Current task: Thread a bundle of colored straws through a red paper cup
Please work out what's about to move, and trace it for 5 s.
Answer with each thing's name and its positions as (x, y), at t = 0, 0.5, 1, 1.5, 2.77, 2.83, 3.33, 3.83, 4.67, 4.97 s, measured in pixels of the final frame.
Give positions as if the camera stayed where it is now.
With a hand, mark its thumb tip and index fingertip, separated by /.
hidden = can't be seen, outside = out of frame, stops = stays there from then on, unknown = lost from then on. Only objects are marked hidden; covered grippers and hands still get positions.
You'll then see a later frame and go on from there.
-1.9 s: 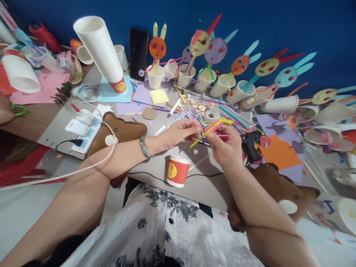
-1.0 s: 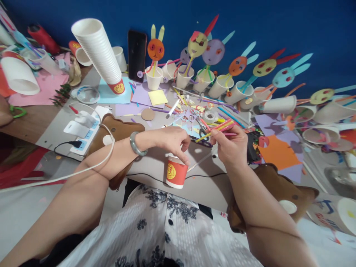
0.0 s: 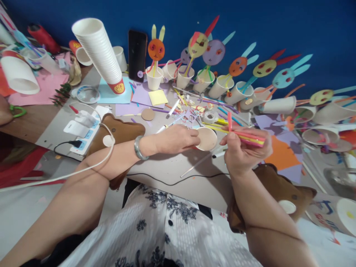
red paper cup: (205, 140) (198, 141) (201, 137) (199, 144) (187, 145) (187, 145) (187, 144) (187, 144) (189, 143) (190, 142)
bundle of colored straws: (239, 135) (220, 133) (223, 146) (217, 152) (203, 144) (203, 144) (202, 146) (203, 146) (205, 142) (210, 138)
left hand: (193, 145)/(193, 146) (192, 156)/(203, 134) (195, 150)/(206, 132) (189, 155)/(206, 141) unknown
right hand: (228, 131)/(234, 132) (209, 130)/(211, 133) (209, 143)/(211, 143) (204, 148)/(205, 149) (195, 141)/(196, 144) (195, 141)/(196, 144) (194, 143)/(195, 146) (193, 143)/(194, 146) (195, 140)/(197, 144) (200, 139)/(199, 138)

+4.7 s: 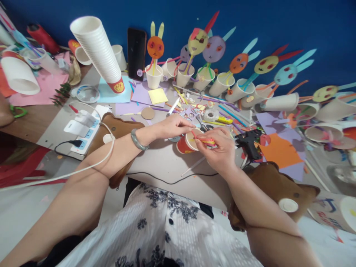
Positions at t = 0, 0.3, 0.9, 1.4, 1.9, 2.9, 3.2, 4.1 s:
red paper cup: (190, 141) (191, 141) (197, 139) (201, 134) (204, 136) (205, 139) (206, 139) (206, 142)
bundle of colored straws: (205, 141) (211, 137) (217, 135) (222, 138) (226, 139) (229, 140) (229, 142) (230, 143)
right hand: (196, 139)/(197, 142) (200, 137)/(200, 136) (204, 135)/(205, 136) (206, 132)/(205, 130) (208, 133)/(207, 133) (213, 133)/(210, 135) (212, 134)/(209, 139) (214, 135)/(210, 141)

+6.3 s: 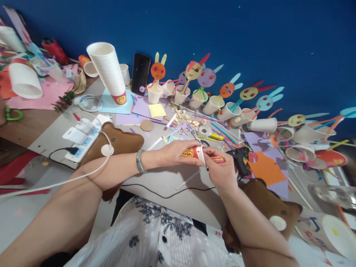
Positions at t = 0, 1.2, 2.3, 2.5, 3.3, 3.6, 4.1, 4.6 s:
red paper cup: (193, 156) (195, 159) (194, 161) (194, 160) (191, 152) (191, 156) (192, 164) (185, 160)
bundle of colored straws: (215, 158) (218, 160) (219, 162) (217, 161) (209, 146) (211, 145) (202, 147) (195, 145)
left hand: (205, 165)/(201, 151) (202, 157)/(208, 147) (203, 162)/(210, 156) (204, 162)/(207, 153) (194, 136)/(190, 139) (196, 138)/(191, 140) (198, 158)/(195, 150) (194, 151)/(190, 149)
right hand: (200, 153)/(198, 153) (202, 153)/(198, 154) (201, 155)/(201, 156) (200, 154)/(200, 155) (201, 150)/(213, 139) (201, 150)/(211, 139) (196, 152)/(204, 146) (196, 149)/(196, 144)

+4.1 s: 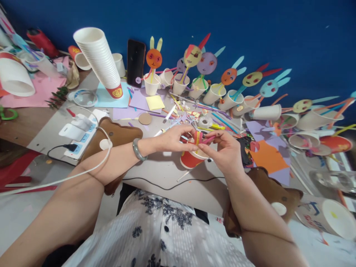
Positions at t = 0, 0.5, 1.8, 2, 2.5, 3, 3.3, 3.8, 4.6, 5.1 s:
red paper cup: (193, 156) (186, 152) (196, 142) (198, 143) (200, 147) (201, 147) (199, 146) (196, 147) (201, 144) (199, 145)
bundle of colored straws: (202, 138) (195, 136) (190, 138) (190, 140) (192, 148) (192, 150) (191, 148) (190, 145) (195, 143) (196, 144)
left hand: (199, 149)/(195, 142) (194, 143)/(190, 141) (197, 142)/(195, 142) (197, 145)/(194, 146) (199, 151)/(193, 154) (201, 152)/(193, 157) (199, 150)/(197, 155) (200, 151)/(200, 151) (195, 143)/(194, 146) (194, 145)/(193, 147)
right hand: (196, 144)/(205, 137) (197, 140)/(197, 135) (190, 153)/(192, 133) (190, 155)/(193, 134) (191, 158)/(194, 137) (193, 159)/(195, 138) (188, 159)/(191, 137) (183, 156)/(184, 143) (185, 152)/(195, 133) (183, 154)/(190, 136)

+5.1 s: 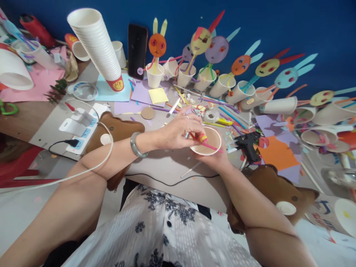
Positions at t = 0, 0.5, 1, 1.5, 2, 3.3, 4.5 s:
red paper cup: (206, 141) (205, 143) (205, 143) (206, 143) (204, 143) (202, 135) (203, 131)
bundle of colored straws: (202, 139) (205, 143) (205, 142) (205, 142) (204, 142) (204, 131) (209, 123)
left hand: (200, 141)/(199, 143) (200, 142)/(200, 145) (203, 141)/(202, 145) (203, 140)/(202, 144) (201, 141)/(200, 145) (207, 139)/(206, 130) (193, 124)/(192, 125)
right hand: (187, 150)/(196, 132) (188, 152)/(201, 130) (188, 153)/(202, 129) (188, 154)/(201, 130) (187, 154)/(200, 130) (189, 143)/(197, 125) (193, 137)/(194, 126)

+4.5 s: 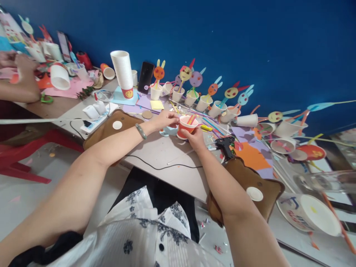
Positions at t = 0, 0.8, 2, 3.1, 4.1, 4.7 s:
red paper cup: (187, 127) (183, 129) (182, 129) (179, 130) stops
bundle of colored straws: (191, 121) (186, 125) (186, 125) (184, 127) (185, 130) (186, 129)
left hand: (180, 121)/(180, 122) (177, 120)/(175, 121) (173, 122)/(171, 122) (181, 133)/(174, 129) (178, 132)/(177, 123) (174, 127)/(173, 128)
right hand: (180, 129)/(182, 124) (174, 133)/(177, 127) (173, 134)/(176, 129) (182, 128)/(185, 126) (183, 127)/(188, 132) (184, 127)/(188, 131)

